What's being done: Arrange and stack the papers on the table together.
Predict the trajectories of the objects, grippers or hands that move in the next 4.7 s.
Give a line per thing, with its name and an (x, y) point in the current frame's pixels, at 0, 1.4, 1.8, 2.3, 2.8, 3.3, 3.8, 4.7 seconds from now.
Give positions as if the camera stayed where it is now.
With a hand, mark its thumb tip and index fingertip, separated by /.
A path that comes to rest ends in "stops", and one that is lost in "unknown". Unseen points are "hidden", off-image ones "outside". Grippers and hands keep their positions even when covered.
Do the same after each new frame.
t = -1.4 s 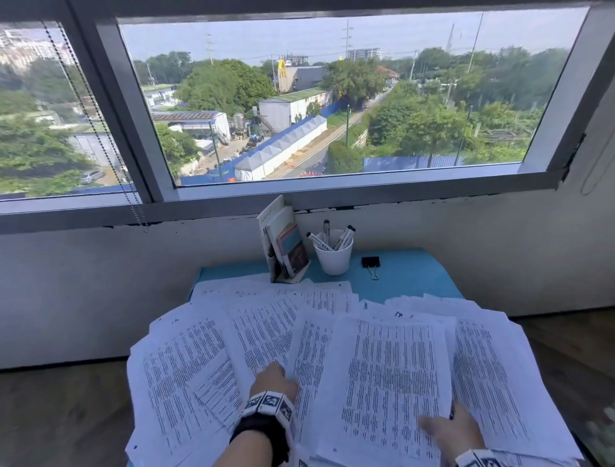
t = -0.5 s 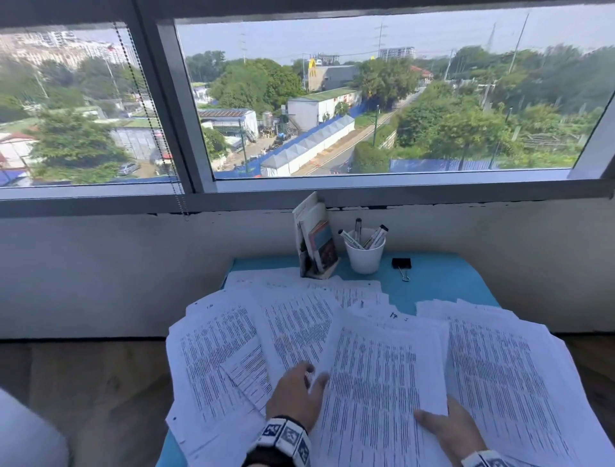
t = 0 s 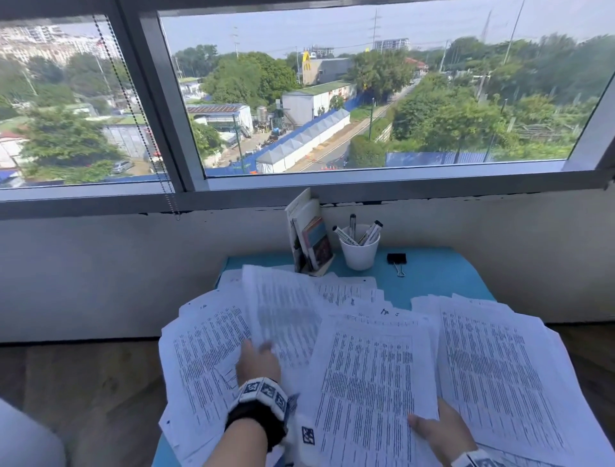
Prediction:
stack of printed papers: (373, 390) (512, 343) (495, 374) stops
printed sheet: (245, 373) (245, 373) (245, 373) (294, 357) (361, 358) (373, 372) (388, 371) hidden
printed sheet: hidden (357, 411) (357, 411) (357, 411) (357, 411) (312, 372) (213, 299) (358, 383)
left hand: (265, 340)/(264, 345) (327, 410)/(306, 378) (327, 409)/(308, 380) (316, 400)/(313, 391) (361, 392)/(349, 378) (293, 368)/(275, 364) (162, 326)/(160, 328) (284, 376)/(263, 357)
right hand: (405, 419)/(414, 405) (559, 383)/(570, 379) (544, 397)/(554, 381) (443, 360)/(442, 339) (382, 374)/(386, 377) (392, 391)/(397, 392) (403, 390)/(405, 391) (382, 396)/(389, 394)

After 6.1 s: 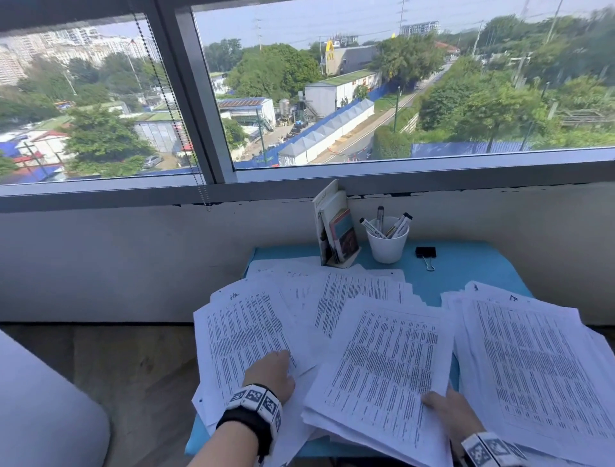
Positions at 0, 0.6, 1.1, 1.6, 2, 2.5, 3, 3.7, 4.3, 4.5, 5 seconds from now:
printed sheet: (384, 371) (382, 373) (381, 376) (381, 375) (428, 375) hidden hidden hidden hidden hidden hidden
printed sheet with black heading mark: (248, 345) (244, 345) (248, 346) (253, 351) (357, 352) (388, 381) (385, 380) (399, 380) hidden hidden hidden
blank white sheet: hidden hidden hidden (240, 410) (240, 410) (240, 410) (279, 374) (326, 332) (391, 381) (461, 335) (546, 381)
left hand: (290, 371)/(288, 356) (313, 371)/(296, 351) (316, 384)/(300, 341) (296, 361)/(300, 345) (379, 405)/(406, 393) (317, 371)/(296, 338) (276, 377)/(250, 340) (295, 323)/(282, 320) (323, 342)/(311, 333) (318, 343)/(308, 329) (324, 359)/(305, 334)
right hand: (420, 397)/(418, 393) (419, 398)/(419, 393) (422, 398)/(420, 390) (421, 397)/(419, 387) (421, 380)/(417, 389) (420, 397)/(421, 392) (424, 395)/(424, 401) (425, 396)/(424, 398) (405, 377)/(411, 374) (487, 339)/(493, 333) (583, 389)/(602, 375)

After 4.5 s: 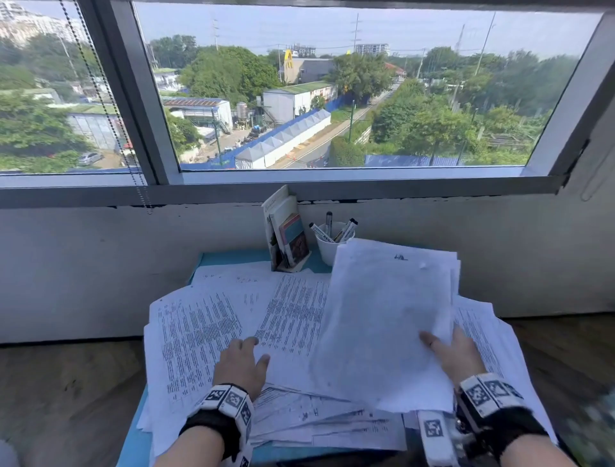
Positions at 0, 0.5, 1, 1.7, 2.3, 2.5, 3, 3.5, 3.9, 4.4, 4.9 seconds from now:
blank white sheet: (389, 327) (466, 365) (471, 373) stops
printed sheet: (293, 323) (293, 323) (293, 323) (297, 318) (308, 324) (385, 313) (419, 335) (409, 318) hidden hidden hidden
printed sheet: hidden hidden hidden hidden hidden (308, 327) (310, 329) (348, 309) (344, 349) (338, 357) hidden
printed sheet: (200, 347) (200, 347) (200, 347) (200, 347) (200, 347) (200, 347) (200, 347) (200, 347) (200, 347) (201, 350) (296, 359)
left hand: (268, 347)/(259, 333) (274, 362)/(256, 339) (280, 361)/(244, 335) (268, 355)/(249, 340) (256, 339)/(256, 338) (299, 357)/(288, 341) (318, 374)/(321, 366) (347, 373)/(366, 363) (343, 398)/(337, 372) (264, 353)/(260, 358) (350, 420)/(347, 417)
right hand: (422, 332)/(428, 326) (500, 371)/(514, 358) (478, 341)/(483, 322) (336, 367)/(350, 343) (337, 346)/(345, 352) (399, 345)/(407, 346) (428, 373)/(431, 386) (408, 357)/(401, 351) (372, 373)/(375, 370) (365, 389)/(371, 380) (375, 358)/(361, 363)

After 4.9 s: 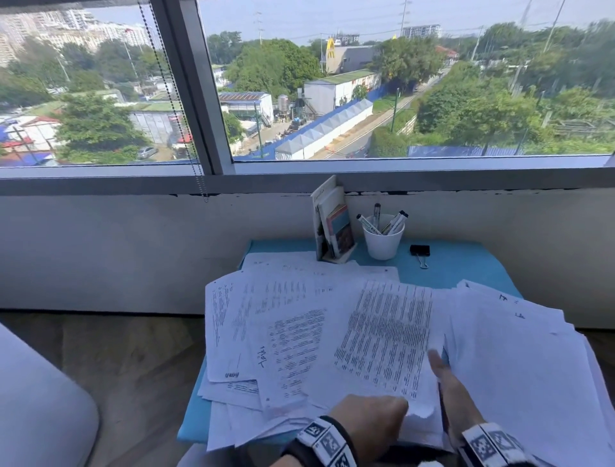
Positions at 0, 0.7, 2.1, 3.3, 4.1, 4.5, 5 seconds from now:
printed sheet: (380, 342) (379, 359) hidden hidden hidden hidden hidden
printed sheet labelled Task: (291, 351) (296, 347) (438, 319) (522, 365) stops
printed sheet labelled Admin: (255, 313) (255, 313) (264, 324) (340, 328) (421, 339) (436, 343) hidden
printed sheet with black HR label: hidden hidden (343, 338) hidden (324, 334) (370, 316) (386, 377)
printed sheet: hidden hidden hidden hidden hidden (298, 304) (318, 312)
left hand: (396, 414)/(393, 411) (284, 359)/(264, 365) (328, 356)/(319, 363) (369, 391)/(374, 388) (286, 342)/(285, 350) (308, 320)/(310, 314) (300, 338)/(264, 327)
right hand: (423, 356)/(407, 359) (412, 397)/(415, 376) (489, 349)/(488, 336) (375, 334)/(374, 346) (442, 381)/(446, 381) (436, 379)/(436, 378) (419, 392)/(422, 384)

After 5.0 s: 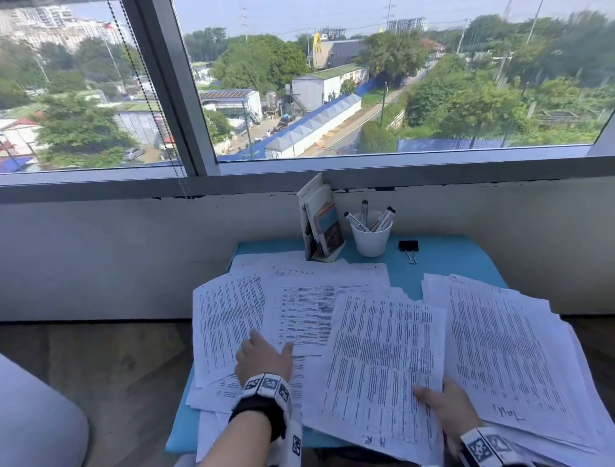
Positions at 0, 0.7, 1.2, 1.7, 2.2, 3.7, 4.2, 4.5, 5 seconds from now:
printed sheet with black HR label: (377, 376) (376, 372) (410, 371) hidden hidden hidden hidden hidden hidden
printed sheet: (307, 313) (259, 251) (332, 400) (355, 396) (503, 349) (526, 371) stops
printed sheet: (229, 323) (229, 323) (229, 323) (229, 323) (229, 323) (238, 325) (325, 325) (414, 326) (449, 344)
left hand: (289, 341)/(253, 331) (219, 299)/(207, 295) (291, 328)/(295, 332) (298, 326)/(300, 333) (271, 357)/(253, 330) (297, 344)/(290, 337) (376, 372)/(383, 367) (372, 371)/(367, 358) (339, 365)/(301, 354)
right hand: (409, 389)/(412, 381) (411, 390)/(412, 376) (418, 405)/(406, 392) (389, 405)/(389, 382) (567, 361)/(560, 355) (367, 379)/(354, 356) (394, 324)/(364, 347) (424, 359)/(430, 360) (460, 365)/(474, 394)

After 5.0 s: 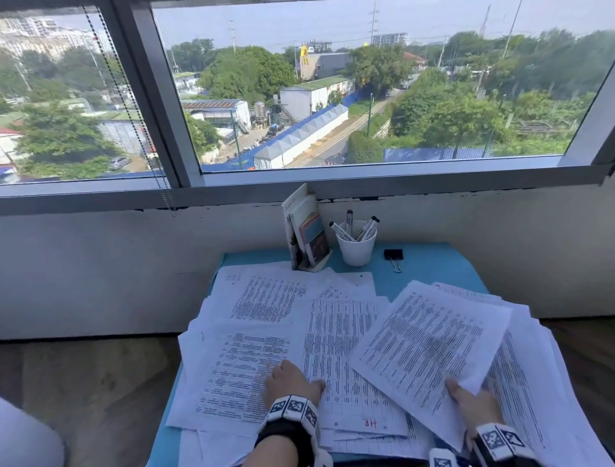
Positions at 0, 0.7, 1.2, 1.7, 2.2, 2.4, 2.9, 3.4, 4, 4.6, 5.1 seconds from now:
printed sheet: (430, 354) (427, 358) (430, 358) (458, 343) hidden hidden hidden hidden hidden hidden hidden
printed sheet with red HR label: (341, 364) (347, 365) (288, 306) (388, 389) (400, 373) (405, 372) (407, 374) hidden hidden hidden hidden
printed sheet: (240, 377) (240, 377) (240, 377) (240, 377) (246, 382) (250, 379) (265, 319) (382, 398) (398, 362) (397, 366) (406, 354)
left hand: (325, 377)/(286, 367) (326, 378)/(275, 365) (263, 330)/(255, 332) (351, 380)/(347, 371) (323, 394)/(285, 359) (330, 396)/(288, 359) (281, 340)/(292, 312) (365, 428)/(382, 435) (303, 360)/(265, 321) (307, 366)/(268, 320) (305, 355)/(283, 332)
right hand: (444, 373)/(458, 402) (440, 380)/(447, 402) (442, 380)/(445, 392) (441, 355)/(443, 366) (436, 392)/(438, 391) (433, 390)/(435, 392) (431, 389)/(433, 391) (419, 369)/(423, 373) (427, 390)/(438, 395) (427, 392)/(434, 399) (427, 387)/(434, 398)

